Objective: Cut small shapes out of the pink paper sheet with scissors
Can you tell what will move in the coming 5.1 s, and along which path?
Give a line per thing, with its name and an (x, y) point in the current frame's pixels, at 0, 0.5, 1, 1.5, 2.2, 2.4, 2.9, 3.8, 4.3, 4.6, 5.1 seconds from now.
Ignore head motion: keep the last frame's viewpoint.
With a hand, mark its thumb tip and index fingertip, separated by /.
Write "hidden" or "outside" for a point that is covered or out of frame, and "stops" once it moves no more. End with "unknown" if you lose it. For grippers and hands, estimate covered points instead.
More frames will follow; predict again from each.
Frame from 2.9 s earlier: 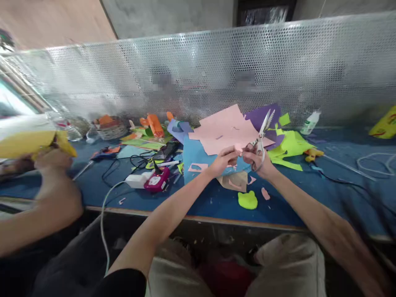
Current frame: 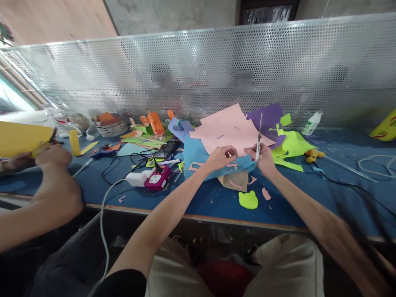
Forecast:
silver metal scissors: (259, 141) (255, 142) (254, 144) (244, 154) (243, 156) (243, 155) (243, 155) (273, 138) (250, 150) (258, 143) (253, 146)
small pink paper piece: (241, 153) (239, 151) (240, 150) (231, 140) (233, 147) (233, 147) (233, 147) (236, 151) (238, 156) (237, 151) (240, 153)
left hand: (237, 157)/(236, 157) (236, 150)/(236, 152) (235, 151)/(234, 153) (230, 141)/(229, 144) (234, 144)/(234, 148) (235, 145)/(234, 148) (235, 145)/(232, 149) (235, 154)/(233, 156) (236, 159)/(236, 160) (237, 148)/(237, 150) (240, 154)/(238, 156)
right hand: (244, 149)/(253, 149) (243, 152)/(251, 150) (243, 152)/(250, 151) (238, 160)/(244, 164) (240, 160)/(243, 165) (240, 160)/(244, 166) (239, 159)/(244, 167) (258, 144)/(260, 156) (241, 156)/(243, 161) (246, 148)/(245, 154) (242, 153)/(243, 156)

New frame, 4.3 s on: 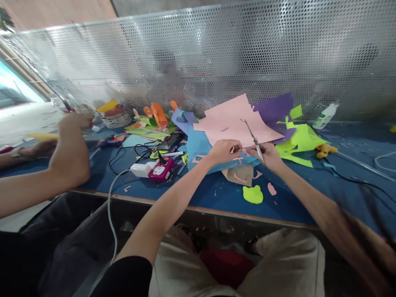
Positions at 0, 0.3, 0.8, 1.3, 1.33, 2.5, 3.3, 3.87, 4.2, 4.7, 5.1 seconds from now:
silver metal scissors: (256, 144) (265, 136) (260, 139) (264, 137) (265, 136) (266, 139) (264, 141) (256, 148) (255, 150) (255, 150) (257, 146)
small pink paper piece: (243, 149) (242, 144) (246, 146) (248, 147) (248, 147) (248, 147) (244, 145) (242, 143) (243, 142) (243, 143) (238, 139)
left hand: (241, 153)/(241, 153) (242, 141)/(242, 143) (246, 147)/(244, 149) (248, 149)/(246, 151) (247, 149)/(245, 151) (247, 147)/(245, 155) (246, 139)/(243, 143) (244, 139)/(240, 146) (244, 140)/(241, 145) (244, 140)/(242, 145) (241, 137)/(238, 144)
right hand: (247, 150)/(248, 154) (253, 141)/(250, 148) (248, 147)/(248, 150) (248, 146)/(254, 153) (249, 146)/(255, 153) (248, 144)/(250, 147) (248, 150)/(250, 153) (252, 158)/(259, 158) (251, 159)/(258, 159) (251, 156)/(255, 161) (250, 153)/(262, 157)

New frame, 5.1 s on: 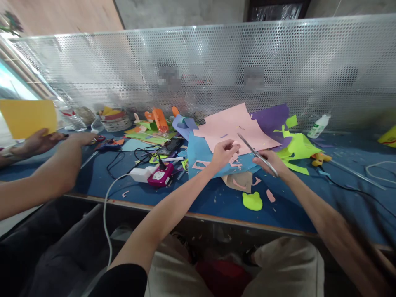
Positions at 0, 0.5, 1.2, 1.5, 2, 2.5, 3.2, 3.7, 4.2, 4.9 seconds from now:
silver metal scissors: (256, 153) (263, 147) (257, 147) (257, 154) (253, 155) stops
small pink paper piece: (238, 146) (247, 154) (243, 150) (243, 148) (243, 148) (243, 149) (236, 140) (240, 145) stops
left hand: (241, 144)/(238, 151) (247, 153)/(246, 161) (244, 146)/(243, 152) (243, 145)/(242, 151) (244, 146)/(244, 152) (245, 146)/(244, 154) (238, 140)/(238, 147) (244, 144)/(242, 152) stops
right hand: (249, 160)/(261, 164) (250, 155)/(257, 151) (251, 153)/(253, 158) (251, 162)/(254, 163) (250, 163)/(252, 166) (250, 162)/(256, 168) (249, 163)/(253, 165) stops

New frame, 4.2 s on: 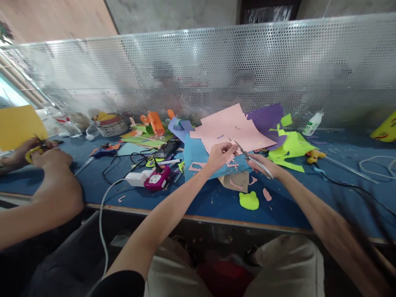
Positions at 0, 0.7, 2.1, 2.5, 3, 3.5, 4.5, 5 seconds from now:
silver metal scissors: (249, 156) (249, 156) (257, 142) (254, 151) (254, 145) (245, 154) stops
left hand: (239, 145)/(238, 154) (237, 144)/(235, 154) (237, 152)/(236, 152) (235, 145)/(234, 147) (232, 140)/(233, 145) (234, 144)/(232, 147) (237, 144)/(234, 149) (238, 146)/(234, 151)
right hand: (246, 162)/(250, 166) (244, 163)/(249, 165) (255, 152)/(259, 155) (256, 158)/(257, 151) (252, 152)/(259, 152) (242, 161)/(250, 162) (247, 162)/(246, 167) (248, 163)/(250, 168)

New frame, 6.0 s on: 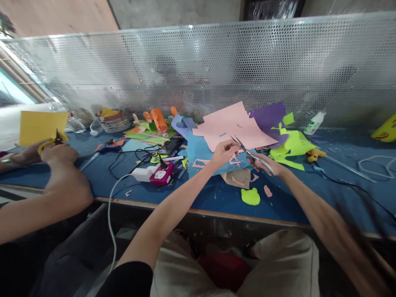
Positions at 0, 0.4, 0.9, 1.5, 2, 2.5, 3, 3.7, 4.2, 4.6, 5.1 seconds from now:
small pink paper piece: (239, 147) (239, 147) (240, 145) (248, 154) (265, 169) (269, 173) stops
small oblong pink paper cutout: (268, 191) (268, 191) (268, 191) (268, 191) (269, 190) (269, 188) (266, 183) (268, 186) (269, 186) (265, 178) (267, 186)
left hand: (240, 147)/(239, 151) (239, 147)/(239, 151) (242, 144)/(242, 146) (250, 155)/(246, 156) (269, 192)/(274, 190) (273, 192)/(264, 187) (265, 180)/(267, 177) (266, 185)/(266, 184) (269, 187)/(267, 187) (263, 177)/(262, 180) (263, 178)/(266, 180)
right hand: (254, 162)/(249, 164) (255, 162)/(251, 165) (248, 153)/(257, 158) (247, 159)/(250, 161) (268, 172)/(272, 174) (272, 177)/(275, 176) (274, 176)/(274, 177) (267, 163)/(273, 164) (264, 163)/(268, 164) stops

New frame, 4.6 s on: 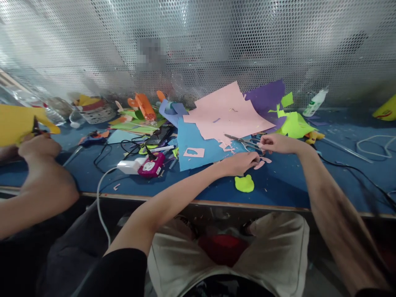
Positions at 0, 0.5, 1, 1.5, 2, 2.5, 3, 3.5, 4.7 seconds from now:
small oblong pink paper cutout: (259, 165) (262, 173) stops
tiny pink paper scrap: hidden hidden hidden hidden (232, 140) (232, 141) (222, 132) (226, 129) (233, 140)
left hand: (257, 164)/(256, 167) (257, 165)/(260, 167) (225, 131)/(221, 138) (230, 145)/(226, 147) (228, 141)/(227, 141) (232, 144)/(232, 140) (219, 132)/(221, 135) (228, 128)/(226, 135) (230, 140)/(232, 141)
right hand: (258, 148)/(263, 149) (258, 149)/(263, 149) (259, 148)/(263, 151) (256, 147)/(259, 148) (238, 143)/(239, 143) (233, 144)/(233, 145) (241, 136)/(241, 135) (238, 138)/(239, 139) (234, 144)/(235, 145)

